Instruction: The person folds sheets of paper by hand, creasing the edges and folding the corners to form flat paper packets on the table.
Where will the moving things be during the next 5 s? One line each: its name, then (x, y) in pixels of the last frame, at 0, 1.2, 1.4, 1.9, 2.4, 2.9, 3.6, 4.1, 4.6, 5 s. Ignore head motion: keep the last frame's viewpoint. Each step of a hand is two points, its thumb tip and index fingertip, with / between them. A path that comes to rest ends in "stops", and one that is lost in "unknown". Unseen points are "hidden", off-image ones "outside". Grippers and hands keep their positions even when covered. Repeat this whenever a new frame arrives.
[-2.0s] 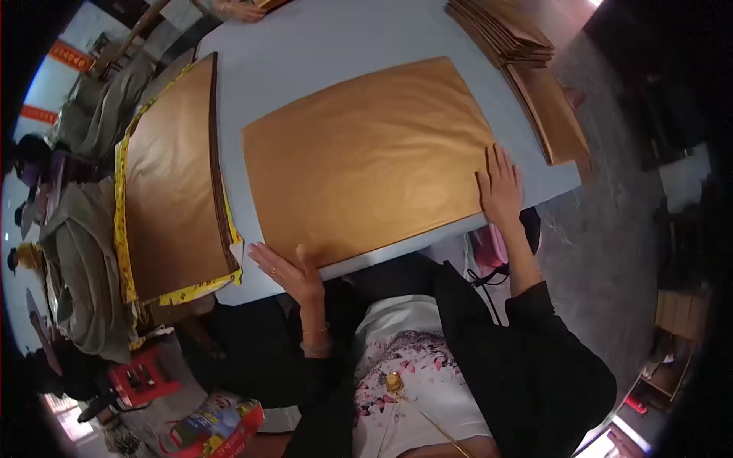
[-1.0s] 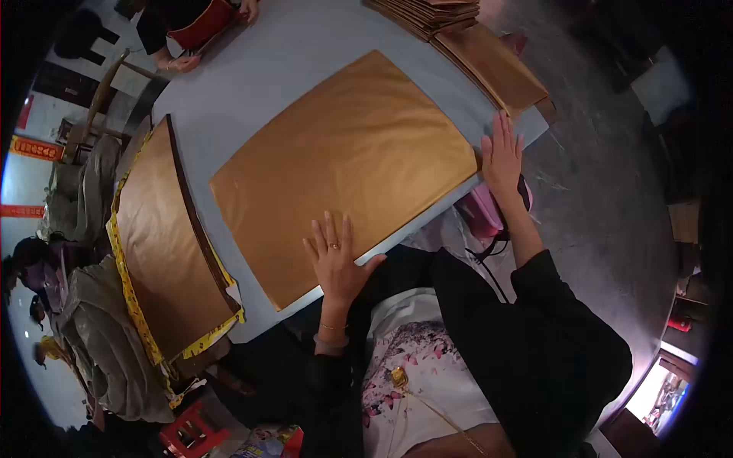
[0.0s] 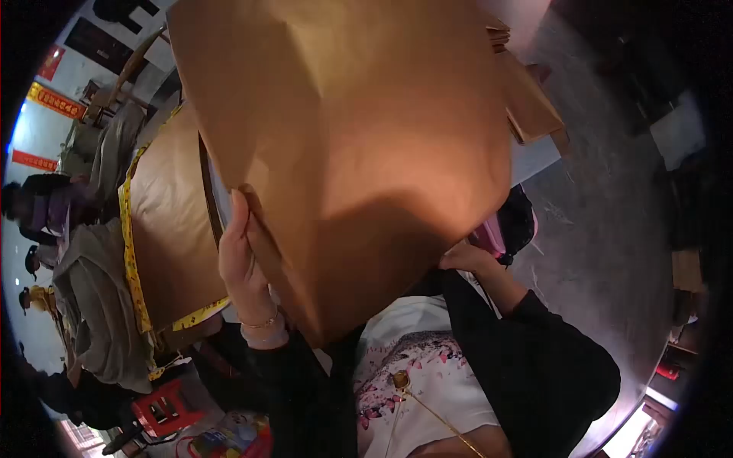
gold paper sheet: (349, 149) (365, 195) (369, 202) (378, 194) (379, 197) (378, 196) (348, 161) stops
left hand: (229, 199)/(251, 176) (301, 255)/(299, 234) (301, 259)/(299, 234) (321, 246)/(325, 223) (312, 254)/(326, 230) (310, 250)/(314, 231) (292, 229)/(294, 241) stops
right hand: (427, 272)/(405, 256) (453, 218)/(450, 214) (454, 216)/(449, 210) (502, 195)/(484, 176) (459, 159)/(447, 145) (435, 130)/(431, 126) (413, 113)/(414, 114) (409, 115)/(408, 111) stops

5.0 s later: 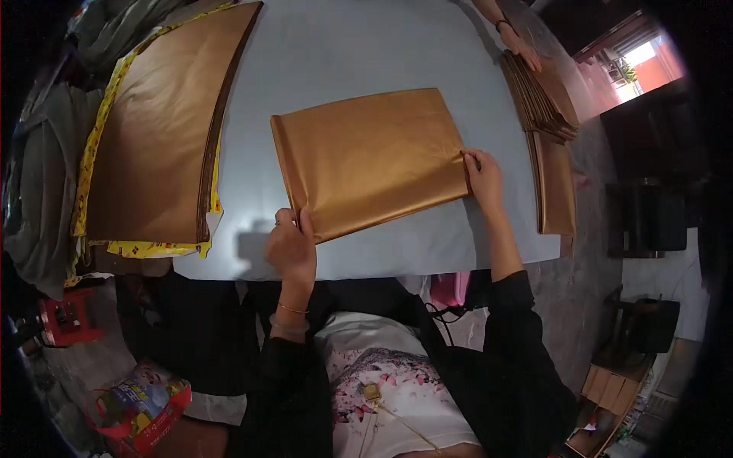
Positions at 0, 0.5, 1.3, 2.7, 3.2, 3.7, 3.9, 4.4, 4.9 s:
left hand: (306, 210)/(291, 221) (303, 214)/(289, 189) (301, 218)/(291, 194) (301, 220)/(290, 204) (302, 219)/(293, 208) (305, 220)/(295, 201) (309, 223)/(295, 198) (319, 240)/(296, 203) (319, 240)/(295, 202)

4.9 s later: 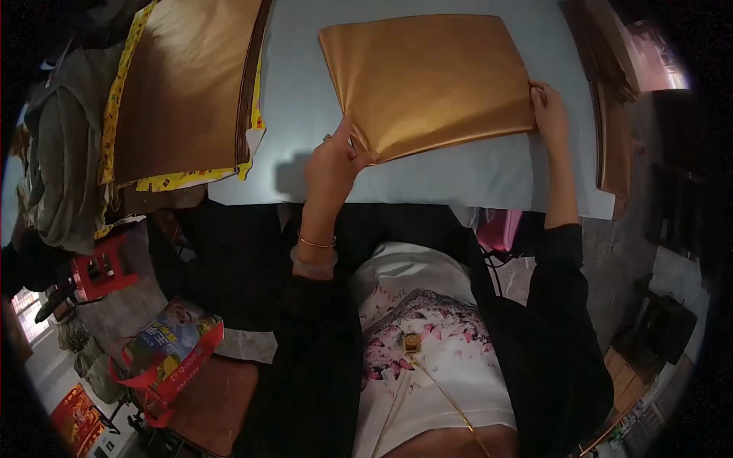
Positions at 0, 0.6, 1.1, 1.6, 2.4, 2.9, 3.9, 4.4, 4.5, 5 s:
gold paper sheet: (431, 82) (429, 83) (431, 83) (451, 83) (444, 84) (445, 83) (427, 78) (392, 71) (387, 71) (382, 72)
right hand: (535, 88)/(534, 82) (535, 88)/(534, 80) (537, 89)/(536, 84) (342, 123)/(342, 87) (408, 111)/(407, 76) (474, 96)/(473, 67) (545, 90)/(536, 69) (369, 38)/(361, 35) (340, 28)/(336, 26) (316, 35)/(324, 36)

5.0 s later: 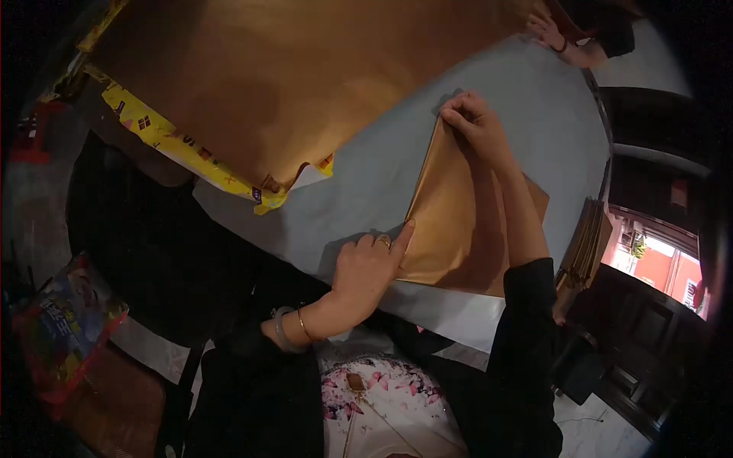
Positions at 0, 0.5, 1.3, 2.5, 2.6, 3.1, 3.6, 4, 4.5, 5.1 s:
gold paper sheet: (472, 215) (470, 214) (475, 211) (487, 231) (487, 228) (493, 249) (492, 240) (489, 232) (481, 231) (490, 235)
left hand: (398, 276)/(412, 223) (395, 277)/(409, 226) (398, 266)/(415, 231) (397, 277)/(416, 231) (398, 276)/(415, 231) (397, 271)/(415, 200) (393, 270)/(413, 203) (396, 270)/(418, 206) (387, 266)/(418, 201) (397, 278)/(418, 211)
right hand: (442, 111)/(443, 115) (437, 113)/(443, 111) (456, 145)/(453, 130) (439, 115)/(446, 106) (438, 109)/(447, 102) (465, 170)/(465, 150) (447, 182)/(451, 148) (509, 190)/(515, 167) (532, 205)/(544, 192) (515, 255)/(531, 238)

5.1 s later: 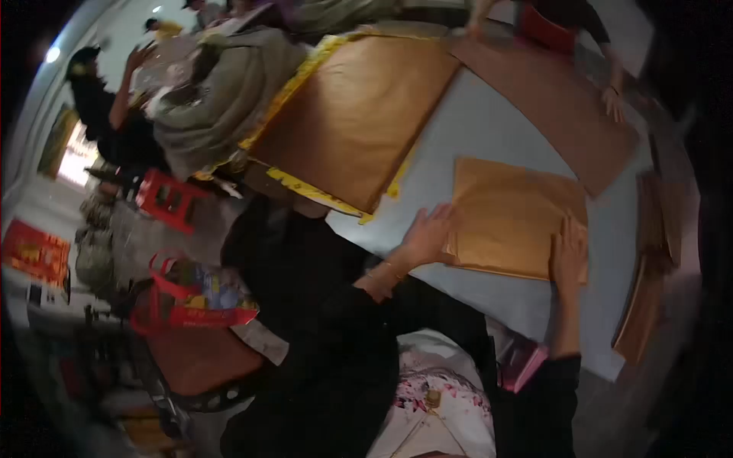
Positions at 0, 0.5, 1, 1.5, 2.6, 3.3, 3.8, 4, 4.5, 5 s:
gold paper sheet: (519, 220) (503, 244) (503, 241) (536, 202) (492, 256) (492, 265) (497, 263) (496, 261) (493, 273) (508, 232)
left hand: (455, 266)/(455, 214) (460, 317)/(442, 265) (473, 304)/(496, 287) (438, 199)/(467, 192) (424, 299)/(438, 299) (419, 312)/(426, 310) (441, 235)/(457, 211) (443, 242)/(459, 214) (439, 246)/(459, 219) (440, 265)/(448, 242)
right hand: (557, 235)/(567, 217) (534, 286)/(546, 260) (509, 328)/(533, 307) (551, 276)/(536, 258) (521, 322)/(522, 312) (515, 329)/(510, 298) (515, 329)/(510, 299) (514, 330)/(510, 301) (530, 317)/(528, 293) (555, 227)/(551, 243)

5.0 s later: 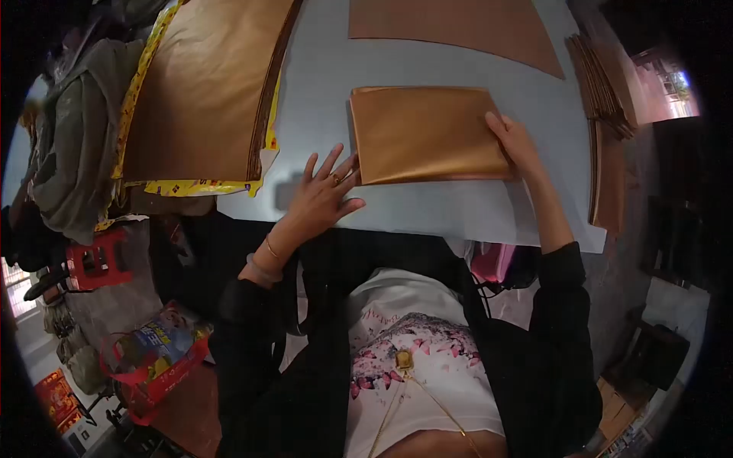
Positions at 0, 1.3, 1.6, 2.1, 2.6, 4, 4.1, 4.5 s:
gold paper sheet: (431, 134) (417, 131) (417, 134) (416, 136) (413, 138) (419, 135) stops
left hand: (361, 203)/(360, 171) (367, 181)/(366, 192) (374, 194)/(363, 199) (372, 196)/(359, 201) (370, 199)/(355, 196) (383, 188)/(362, 142) (383, 187)/(360, 140) (380, 178)/(363, 141)
right hand: (489, 112)/(489, 129) (487, 114)/(495, 125) (485, 112)/(493, 123) (483, 115)/(492, 120) (482, 116)/(492, 107) stops

